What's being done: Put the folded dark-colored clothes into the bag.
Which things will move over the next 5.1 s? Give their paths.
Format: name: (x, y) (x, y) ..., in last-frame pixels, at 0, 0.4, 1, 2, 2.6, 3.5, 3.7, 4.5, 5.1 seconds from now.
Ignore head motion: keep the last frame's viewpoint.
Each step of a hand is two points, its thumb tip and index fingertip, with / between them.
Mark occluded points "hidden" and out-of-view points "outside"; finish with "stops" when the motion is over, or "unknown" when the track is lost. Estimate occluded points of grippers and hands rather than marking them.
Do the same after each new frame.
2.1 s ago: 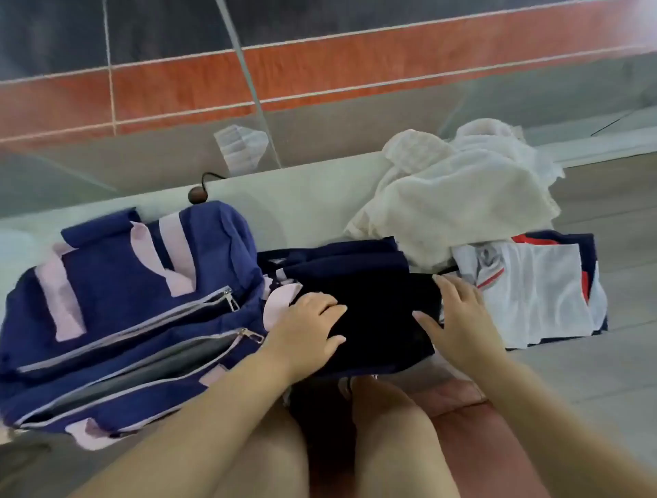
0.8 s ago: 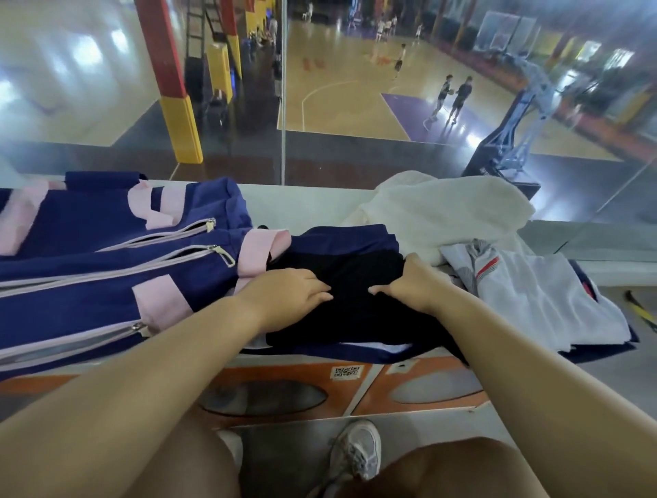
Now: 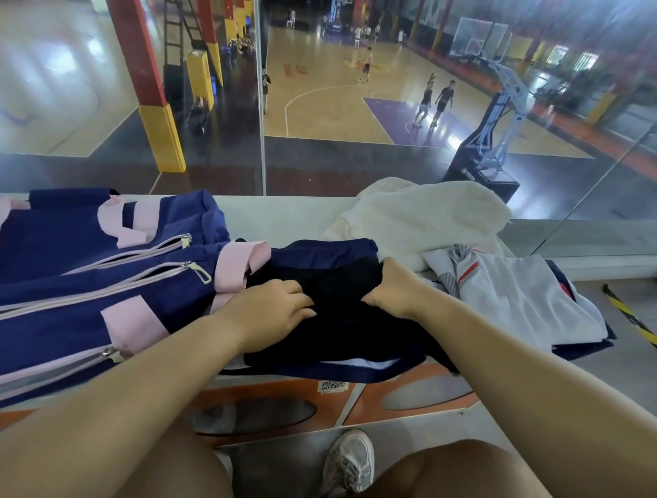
black and navy clothes: (337, 306) (331, 304) (335, 311) (335, 300) (341, 300) (352, 287) (353, 284) (337, 310) (359, 254)
left hand: (321, 308)/(314, 306) (327, 282)/(318, 238) (346, 256)/(350, 242) (314, 369)/(330, 272) (331, 378)/(331, 290) (348, 321)/(339, 261) (340, 303)/(329, 270) (331, 319)/(328, 288) (254, 287)/(261, 247)
right hand: (365, 299)/(377, 292) (379, 258)/(367, 217) (381, 287)/(373, 232) (350, 373)/(358, 274) (378, 348)/(364, 289) (372, 309)/(367, 269) (374, 308)/(365, 266) (364, 335)/(361, 266) (383, 278)/(401, 234)

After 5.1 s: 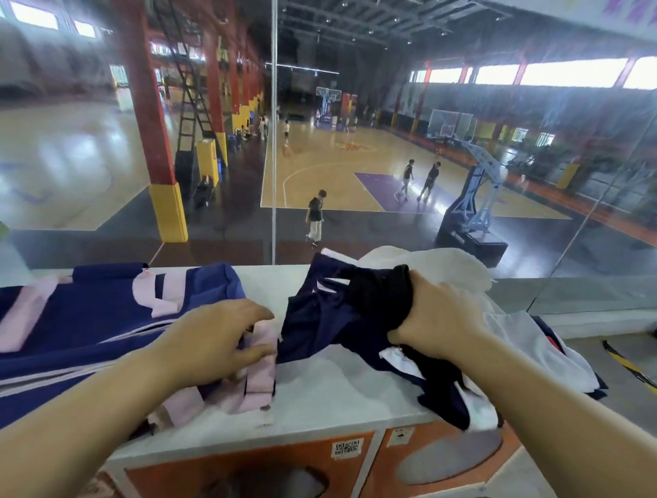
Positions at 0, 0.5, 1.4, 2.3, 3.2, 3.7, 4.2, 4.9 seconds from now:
black and navy clothes: (364, 313) (209, 272) (214, 309) (160, 339) (149, 351) (156, 348) (117, 322) (157, 317)
blue duffel bag with pink straps: (118, 334) (57, 371) (78, 391) (78, 389) (62, 389) (71, 387) (67, 366) (108, 371)
left hand: (278, 344)/(283, 309) (106, 391)/(114, 373) (138, 391)/(144, 371) (106, 257)/(98, 258) (110, 371)/(111, 347) (105, 459)/(118, 433) (78, 456)/(88, 457) (41, 367)/(61, 360)
right hand: (387, 333)/(398, 295) (240, 288)/(269, 235) (265, 304)/(270, 258) (229, 334)/(192, 266) (190, 337)/(210, 295) (171, 314)/(203, 301) (133, 293)/(185, 282) (189, 324)/(158, 294)

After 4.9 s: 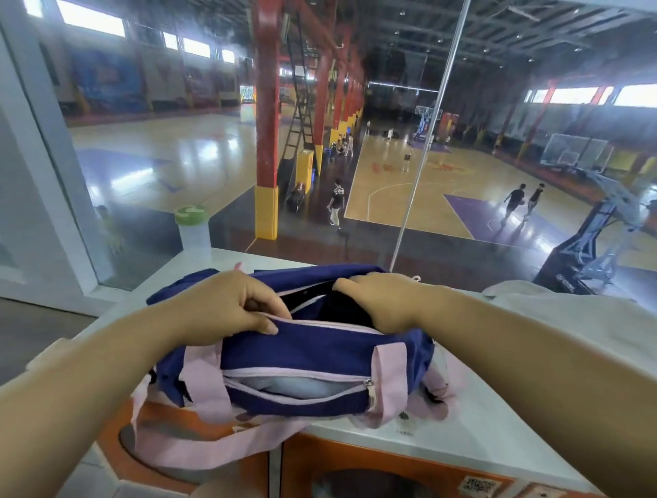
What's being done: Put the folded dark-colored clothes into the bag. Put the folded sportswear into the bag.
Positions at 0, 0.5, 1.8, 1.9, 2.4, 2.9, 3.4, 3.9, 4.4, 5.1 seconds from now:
black and navy clothes: (339, 308) (335, 329) stops
blue duffel bag with pink straps: (293, 344) (292, 363) (440, 333) stops
left hand: (279, 330)/(296, 328) (309, 335)/(311, 311) (633, 486)/outside (631, 493)/outside outside outside outside outside/(637, 412) outside/(632, 420) outside
right hand: (358, 320)/(334, 288) (384, 313)/(370, 281) (647, 487)/outside outside outside outside outside outside outside outside

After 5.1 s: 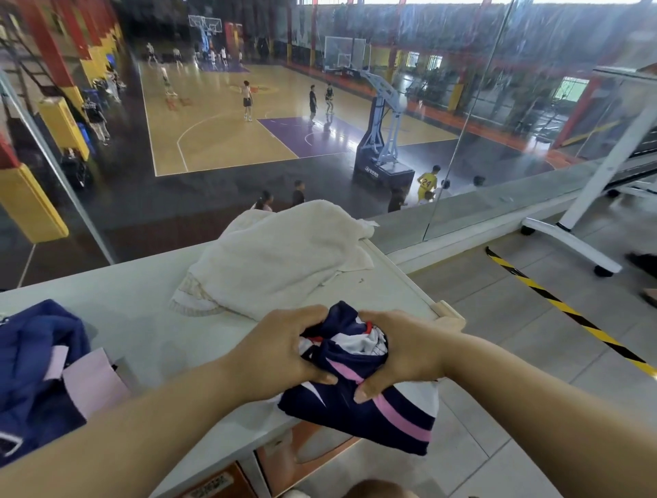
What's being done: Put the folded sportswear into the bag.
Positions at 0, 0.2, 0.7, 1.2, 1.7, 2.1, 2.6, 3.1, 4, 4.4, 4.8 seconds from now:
white and navy sportswear with red and pink trim: (357, 380) (349, 385) (273, 369) (178, 409) (265, 349) (256, 320) (240, 309) (239, 315) outside outside outside
blue duffel bag with pink straps: (36, 375) (36, 375) (36, 375) (36, 375) (36, 375) (36, 375) (36, 375) (36, 375) outside outside outside
left hand: (336, 380)/(335, 341) (322, 385)/(319, 341) (60, 418)/(70, 377) outside (219, 325)/(229, 344) (222, 265)/(243, 271) (197, 271)/(239, 255) (179, 336)/(178, 313) outside unknown
right hand: (349, 402)/(339, 333) (341, 400)/(348, 340) (260, 328)/(280, 310) (156, 364)/(195, 346) (248, 317)/(278, 301) (243, 283)/(259, 268) (212, 296)/(208, 275) (208, 341)/(229, 287) unknown

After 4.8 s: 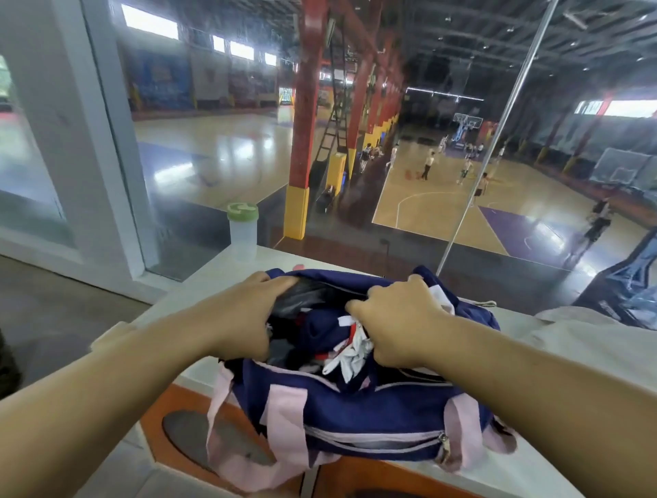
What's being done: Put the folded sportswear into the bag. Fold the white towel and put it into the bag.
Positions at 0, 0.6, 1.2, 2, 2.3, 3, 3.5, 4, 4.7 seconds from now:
white and navy sportswear with red and pink trim: (334, 344) (319, 332) (330, 323) (403, 331) hidden hidden hidden hidden hidden
blue duffel bag with pink straps: (349, 375) (369, 366) (365, 355) (322, 332) stops
white towel: (606, 349) (606, 349) (606, 349) (606, 349) (606, 349) (552, 393) (548, 413) (524, 406) (503, 394)
left hand: (276, 341)/(310, 287) (282, 341)/(316, 277) (285, 284)/(300, 238) (622, 392)/(607, 378) (627, 388)/(614, 364) (575, 359)/(584, 351) outside/(639, 457) outside (580, 354)/(596, 364)
right hand: (365, 328)/(352, 306) (346, 337)/(332, 307) (346, 341)/(327, 280) outside outside outside outside outside outside

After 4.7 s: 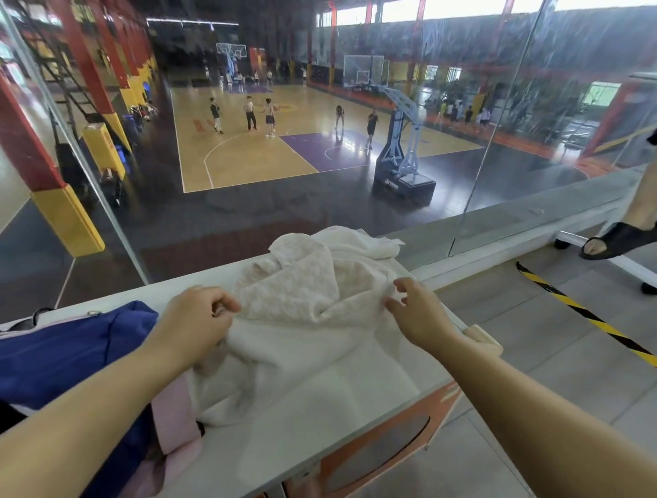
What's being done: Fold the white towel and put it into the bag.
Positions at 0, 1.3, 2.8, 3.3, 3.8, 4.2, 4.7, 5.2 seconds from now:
white towel: (298, 318) (302, 261) (345, 181) (346, 436) (343, 372) (336, 363) (335, 371) (342, 381)
left hand: (221, 311)/(240, 312) (86, 115)/(99, 117) (82, 55)/(58, 38) outside (226, 318)/(228, 323) (244, 306)/(243, 314) (280, 338)/(284, 313) (350, 331)/(342, 307)
right hand: (385, 295)/(392, 281) (463, 110)/(474, 83) (615, 79)/(647, 64) (532, 417)/(537, 417) (458, 302)/(460, 301) (415, 296)/(422, 295) (416, 336)/(448, 321) (429, 366)/(459, 374)

